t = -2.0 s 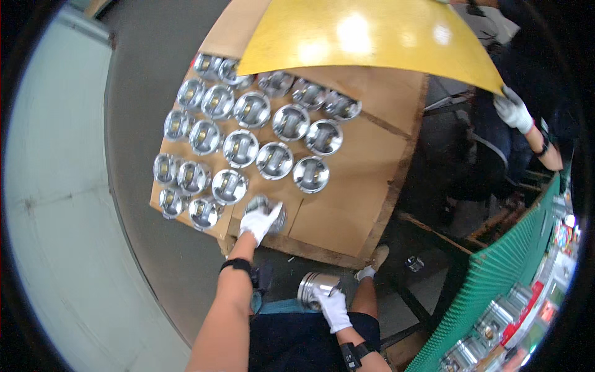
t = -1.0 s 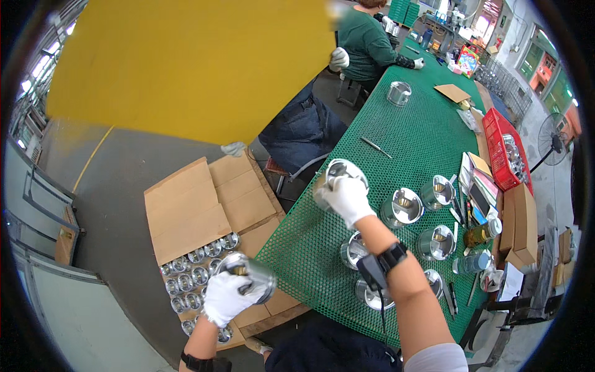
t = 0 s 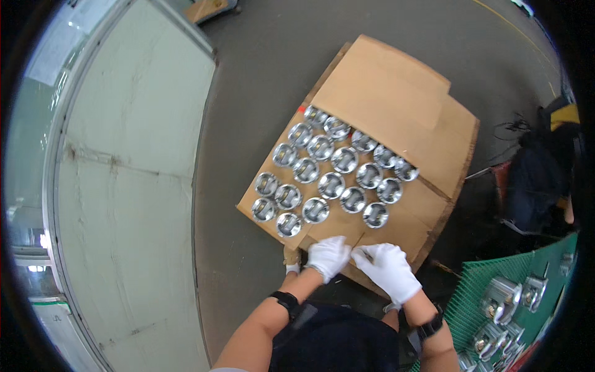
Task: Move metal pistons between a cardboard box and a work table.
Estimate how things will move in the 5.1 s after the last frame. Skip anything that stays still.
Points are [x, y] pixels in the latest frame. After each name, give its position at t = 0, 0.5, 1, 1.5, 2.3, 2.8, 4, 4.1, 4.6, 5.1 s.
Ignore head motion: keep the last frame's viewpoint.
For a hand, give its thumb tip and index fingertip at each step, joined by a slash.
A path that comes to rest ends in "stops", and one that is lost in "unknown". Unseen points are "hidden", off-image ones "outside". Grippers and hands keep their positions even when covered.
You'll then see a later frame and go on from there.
metal piston: [264, 209] [261, 207] [269, 229] [301, 261] hidden hidden [528, 327] stops
metal piston: [289, 224] [290, 226] [312, 266] [382, 329] hidden hidden outside outside outside outside
left hand: [347, 248]/[342, 244] [270, 219]/[268, 214] [279, 228]/[266, 229] [298, 270]/[297, 257] unknown
right hand: [357, 256]/[363, 254] [294, 239]/[293, 232] [301, 282]/[305, 277] [354, 339]/[364, 326] unknown

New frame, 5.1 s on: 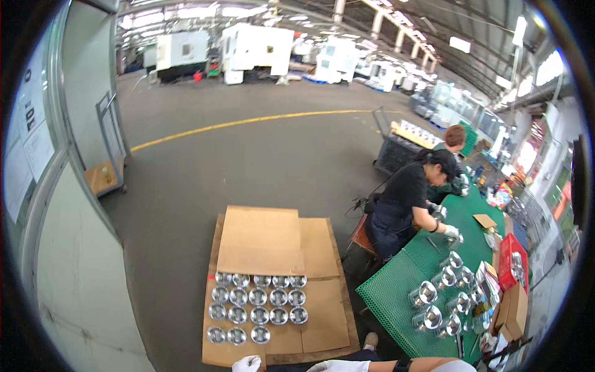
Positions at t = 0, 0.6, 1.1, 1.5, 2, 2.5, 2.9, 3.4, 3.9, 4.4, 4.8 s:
metal piston: [220, 295] [220, 295] [220, 295] [220, 295] [220, 295] [220, 295] [220, 295] [220, 295] [219, 295] [208, 294] [198, 298]
metal piston: [217, 335] [217, 335] [217, 335] [217, 335] [217, 335] [217, 335] [217, 335] [217, 335] [218, 338] [216, 341] [204, 345]
left hand: [260, 360]/[257, 358] [238, 362]/[235, 362] outside [225, 355]/[223, 355] [189, 362]/[185, 360] outside [144, 325]/[143, 323] [184, 285]/[186, 286] [210, 298]/[213, 300] [198, 303]/[208, 297] [190, 311]/[205, 303]
right hand: outside [302, 359]/[297, 359] [346, 303]/[346, 278] [301, 367]/outside [250, 369]/[251, 371] outside [210, 338]/[208, 342] [198, 332]/[199, 336] [205, 332]/[210, 337] [206, 337]/[210, 339] [200, 336]/[214, 345]

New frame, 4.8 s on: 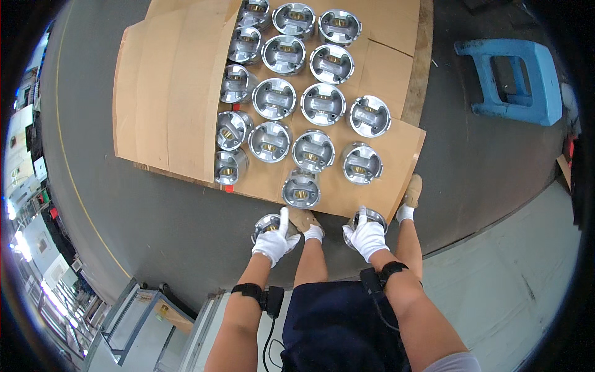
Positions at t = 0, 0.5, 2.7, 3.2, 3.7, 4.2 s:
metal piston: [273, 232] [288, 226] hidden hidden hidden hidden
metal piston: [366, 229] [381, 223] hidden hidden hidden hidden
left hand: [298, 240]/[281, 208] [309, 224]/[293, 199] unknown
right hand: [346, 228]/[363, 206] [363, 217]/[375, 189] unknown

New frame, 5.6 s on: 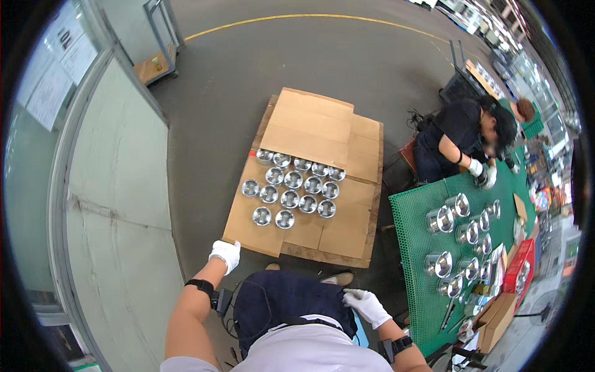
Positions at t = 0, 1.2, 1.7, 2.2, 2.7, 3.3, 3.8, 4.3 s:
left hand: [238, 249]/[232, 248] [136, 244]/[135, 241] [146, 210]/[150, 205] [149, 137]/[149, 133] [226, 93]/[228, 93] [265, 127]/[260, 129] [277, 102]/[276, 107] [275, 132]/[281, 131]
right hand: [346, 299]/[345, 294] [257, 267]/[267, 268] [239, 235]/[246, 240] [239, 164]/[242, 172] [239, 161]/[238, 166] [255, 151]/[255, 155] [254, 160]/[252, 163] [266, 159]/[273, 156]

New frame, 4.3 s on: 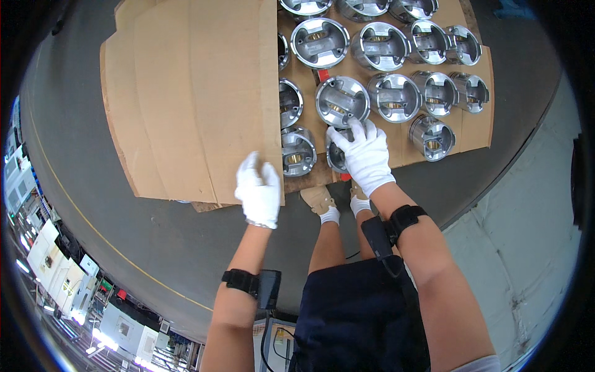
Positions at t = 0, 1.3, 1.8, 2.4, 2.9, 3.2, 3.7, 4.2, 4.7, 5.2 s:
pair of metal pistons: [344, 126] [394, 198] [442, 228] [422, 261] [437, 289] [481, 304] hidden hidden hidden hidden
pair of metal pistons: [388, 72] [388, 72] [387, 71] [371, 79] [327, 193] [390, 192] [507, 189] hidden hidden hidden
left hand: [265, 166]/[253, 155] [305, 218]/[304, 211] [381, 99]/[392, 77] [375, 88]/[375, 80] [328, 207]/[330, 178] [313, 319]/[306, 297] [451, 314]/[446, 306] [576, 184]/[572, 166] unknown
right hand: [347, 143]/[330, 129] [384, 202]/[382, 196] [436, 234]/[433, 225] [414, 266]/[413, 259] [428, 291]/[427, 284] [474, 306]/[475, 298] unknown

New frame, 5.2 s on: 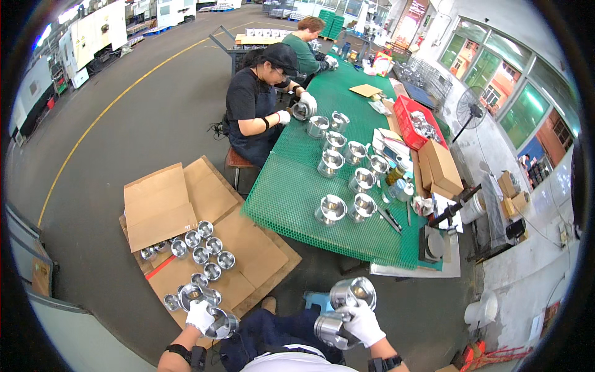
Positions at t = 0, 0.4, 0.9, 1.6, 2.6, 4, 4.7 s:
pair of metal pistons: [345, 313] [302, 208] [294, 166] [301, 162] stops
pair of metal pistons: [207, 311] [223, 297] [250, 257] [276, 190] [280, 188] stops
left hand: [213, 318]/[209, 310] [228, 303]/[224, 296] [256, 267]/[252, 261] [281, 198]/[279, 198] [241, 259]/[242, 248] [135, 299]/[133, 298] [53, 288]/[53, 290]
right hand: [344, 319]/[339, 312] [301, 213]/[297, 205] [291, 169]/[288, 169] [320, 170]/[313, 167] [310, 256]/[306, 256] [371, 311]/[373, 311] [409, 365]/[409, 367]

